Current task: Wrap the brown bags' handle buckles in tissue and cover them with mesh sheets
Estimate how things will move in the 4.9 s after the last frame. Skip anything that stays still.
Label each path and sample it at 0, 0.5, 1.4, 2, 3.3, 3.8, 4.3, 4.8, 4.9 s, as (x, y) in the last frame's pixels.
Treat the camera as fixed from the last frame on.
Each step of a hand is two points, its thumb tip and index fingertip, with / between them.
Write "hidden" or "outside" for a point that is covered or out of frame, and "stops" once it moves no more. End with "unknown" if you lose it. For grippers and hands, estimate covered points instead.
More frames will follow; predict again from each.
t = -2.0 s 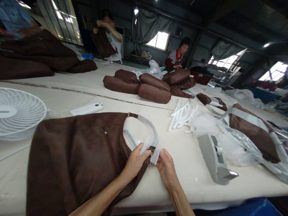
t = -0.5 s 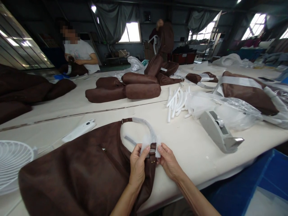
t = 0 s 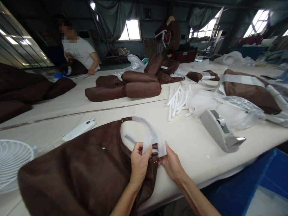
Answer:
brown leather shoulder bag: (86, 170) (85, 170) (85, 166) (86, 169) (87, 185) (87, 184) (112, 152) (122, 143) (123, 143)
white tissue sheet: (153, 148) (151, 148) (152, 149) (154, 148) (152, 148) (155, 148) (157, 147) (159, 145) (159, 145)
right hand: (164, 143)/(154, 150) (155, 146)/(153, 149) (153, 151)/(151, 154) (149, 151)/(153, 159) (153, 143)/(153, 143) (155, 142)/(157, 146) (162, 142)/(162, 144) (236, 127)/(238, 132) (234, 128)/(235, 134)

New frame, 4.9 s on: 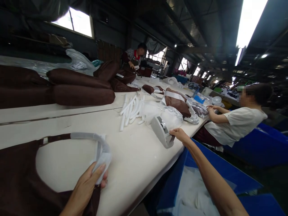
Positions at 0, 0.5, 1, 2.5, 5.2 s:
brown leather shoulder bag: (25, 183) (35, 181) (27, 197) outside outside
white tissue sheet: (103, 165) (101, 165) (100, 169) (102, 172) (116, 135)
piece of clear tape: hidden (174, 134) (175, 147) hidden hidden
left hand: (108, 163)/(106, 172) (109, 163)/(106, 174) (108, 164)/(105, 173) (99, 167)/(104, 179) (70, 174)/(83, 161)
right hand: (170, 131)/(171, 135) (176, 132)/(177, 135) (174, 146)/(177, 152) (103, 169)/(110, 177) (116, 196)/(119, 201)

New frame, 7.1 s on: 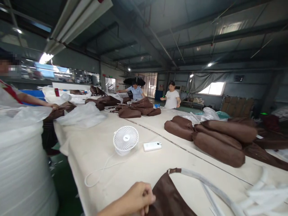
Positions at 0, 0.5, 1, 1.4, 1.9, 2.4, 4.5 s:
brown leather shoulder bag: (170, 201) outside outside outside outside outside outside

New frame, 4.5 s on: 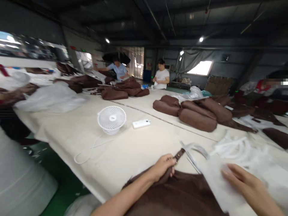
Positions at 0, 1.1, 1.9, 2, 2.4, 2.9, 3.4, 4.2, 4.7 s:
brown leather shoulder bag: (173, 197) (177, 206) (178, 206) (177, 208) (177, 210) (176, 205) (176, 202) (175, 207) (178, 203)
white tissue sheet: (221, 183) (190, 170) (180, 164) (180, 163) (178, 160) (178, 160) (173, 156) (175, 157) (176, 158)
left hand: (177, 162)/(174, 166) (178, 158)/(176, 163) (178, 159)/(175, 157) (178, 160)/(175, 156) (178, 160)/(176, 154) (178, 161)/(175, 157) (177, 159)/(174, 158) (183, 166)/(177, 161) (173, 150)/(176, 157)
right hand: (215, 165)/(215, 164) (193, 166)/(195, 167) (183, 155)/(182, 155) (182, 155)/(182, 155) (180, 153)/(180, 154) (184, 158)/(182, 157) (181, 160)/(180, 161) (181, 153)/(178, 164) (181, 156)/(180, 163)

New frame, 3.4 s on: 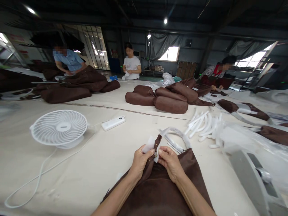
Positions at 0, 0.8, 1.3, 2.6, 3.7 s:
brown leather shoulder bag: (160, 192) (159, 197) (161, 193) (163, 194) (164, 198)
white tissue sheet: (152, 149) (154, 149) (154, 149) (159, 150) (160, 151)
left hand: (155, 151)/(153, 149) (161, 155)/(156, 152) (150, 143)/(154, 149) (163, 149)/(163, 158) (166, 152)/(162, 156)
right hand: (159, 150)/(160, 150) (159, 143)/(158, 153) (159, 146)/(159, 153) (159, 146)/(163, 151) (161, 143)/(162, 149)

